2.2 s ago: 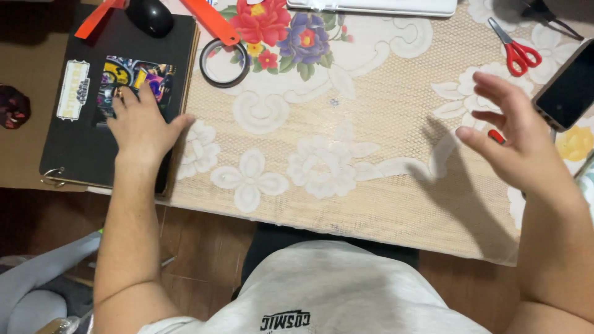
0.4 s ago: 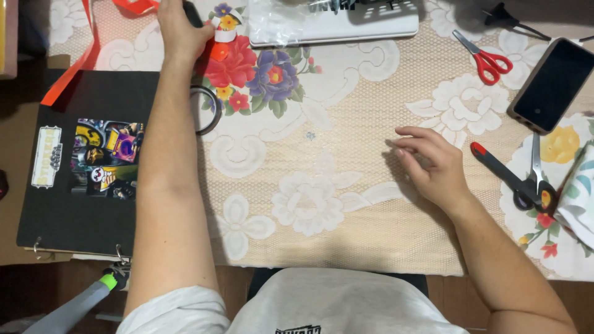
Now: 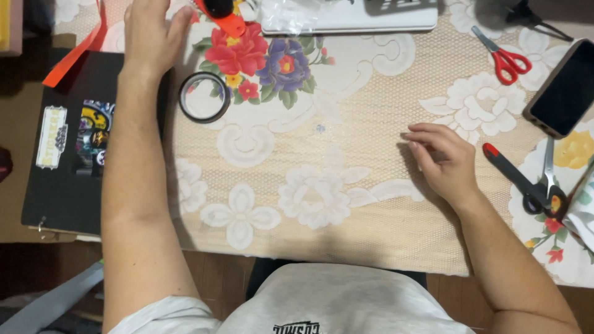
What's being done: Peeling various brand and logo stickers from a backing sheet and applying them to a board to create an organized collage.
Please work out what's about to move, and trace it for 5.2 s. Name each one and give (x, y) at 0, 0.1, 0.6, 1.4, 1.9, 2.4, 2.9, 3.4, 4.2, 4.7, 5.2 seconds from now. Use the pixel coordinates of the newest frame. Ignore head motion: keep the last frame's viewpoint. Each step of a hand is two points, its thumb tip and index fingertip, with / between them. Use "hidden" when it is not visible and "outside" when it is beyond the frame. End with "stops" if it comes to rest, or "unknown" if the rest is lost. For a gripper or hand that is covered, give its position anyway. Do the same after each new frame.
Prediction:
black ring-bound sticker album: (97, 144) (97, 144) (92, 150) (310, 201) (360, 161) (351, 156) (347, 159) (344, 155) (337, 165) (341, 164) (344, 159)
black tape roll: (204, 97) (204, 97) (204, 97) (204, 97) (205, 66) (201, 80) hidden hidden hidden hidden hidden
right hand: (411, 143)/(406, 138) (408, 142)/(405, 138) (320, 149)/(309, 136) (380, 174)/(370, 153) (441, 149)/(443, 123) (472, 115)/(454, 99) (469, 117)/(467, 94) (417, 91)/(427, 86) (433, 109)/(430, 105) (437, 85)/(440, 98) unknown

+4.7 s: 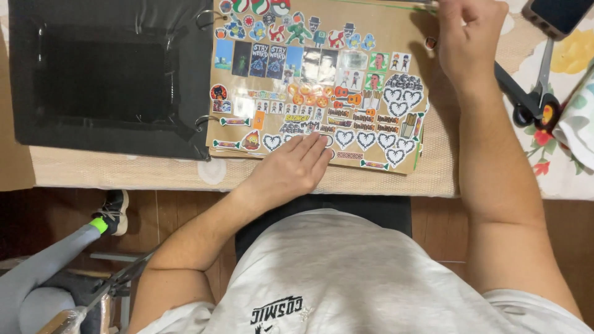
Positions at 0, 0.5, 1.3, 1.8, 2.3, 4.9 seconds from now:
black ring-bound sticker album: (314, 85) (318, 79) (316, 81) (322, 81) (319, 89) (247, 38)
left hand: (320, 160)/(328, 152) (327, 155)/(322, 159) (333, 163)/(328, 163) (328, 144)/(325, 137) (92, 132)/(54, 148) unknown

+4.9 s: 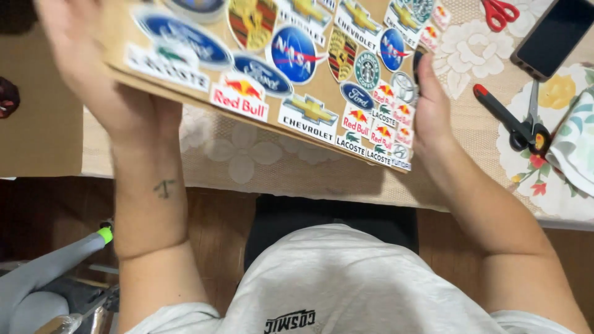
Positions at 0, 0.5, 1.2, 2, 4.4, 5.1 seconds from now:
black ring-bound sticker album: (297, 70) (353, 105) (342, 96) (349, 102) stops
Lamborghini shield sticker: (282, 50) (282, 50) (282, 50) (282, 50) (286, 22) hidden
right hand: (421, 55)/(389, 59) (451, 80)/(430, 94) (436, 65)/(434, 92) (299, 54)/(300, 46) (303, 19)/(311, 16) (308, 54)/(315, 46)

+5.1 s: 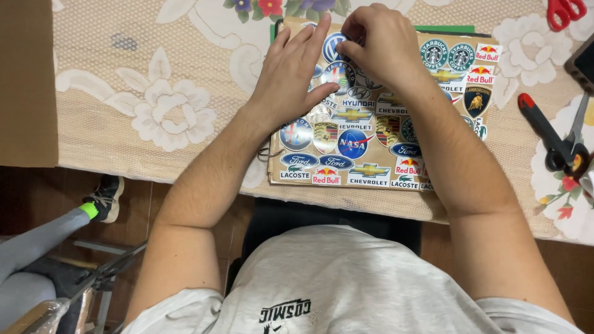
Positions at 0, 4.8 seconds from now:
round blue Volkswagen sticker: (336, 48) (302, 36)
left hand: (340, 87)/(326, 18) (305, 33)/(291, 33)
right hand: (338, 43)/(347, 33) (306, 24)/(318, 18)

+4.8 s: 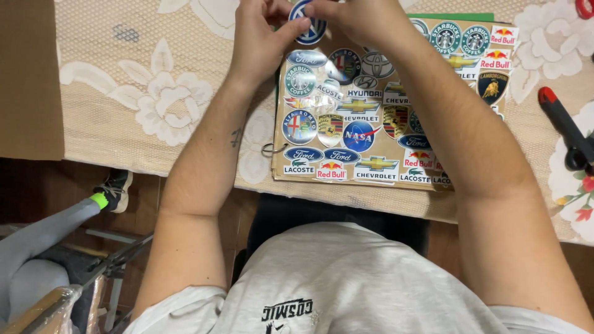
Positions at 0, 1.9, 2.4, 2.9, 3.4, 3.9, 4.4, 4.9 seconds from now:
round blue Volkswagen sticker: (307, 21) (318, 29) stops

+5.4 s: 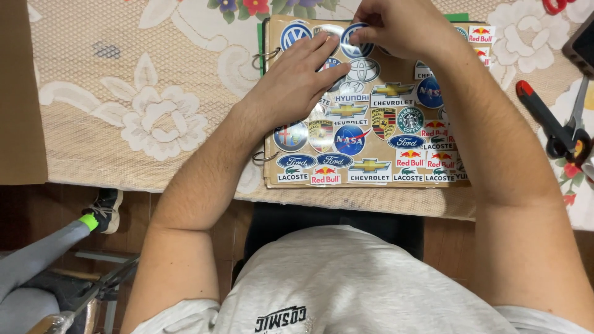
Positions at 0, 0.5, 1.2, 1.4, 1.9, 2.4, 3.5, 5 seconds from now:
round silver Nissan sticker: (391, 46) (391, 46) (396, 41) (397, 40) (395, 40) (395, 43) (400, 37) (400, 37)
round green Starbucks sticker: (460, 34) hidden hidden hidden hidden hidden (459, 43) (451, 41)
left hand: (328, 82)/(347, 68) (331, 82)/(347, 67) (361, 75)/(370, 44) (361, 75)/(370, 44) (360, 75)/(366, 50) (363, 76)/(368, 49) (392, 100)/(408, 49) (399, 110)/(416, 67)
right hand: (352, 38)/(360, 30) (359, 32)/(379, 7) (389, 47)/(394, 21) (390, 48)/(399, 19) (389, 53)/(407, 28) (392, 35)/(404, 37) (444, 39)/(447, 27) (428, 37)/(456, 22)

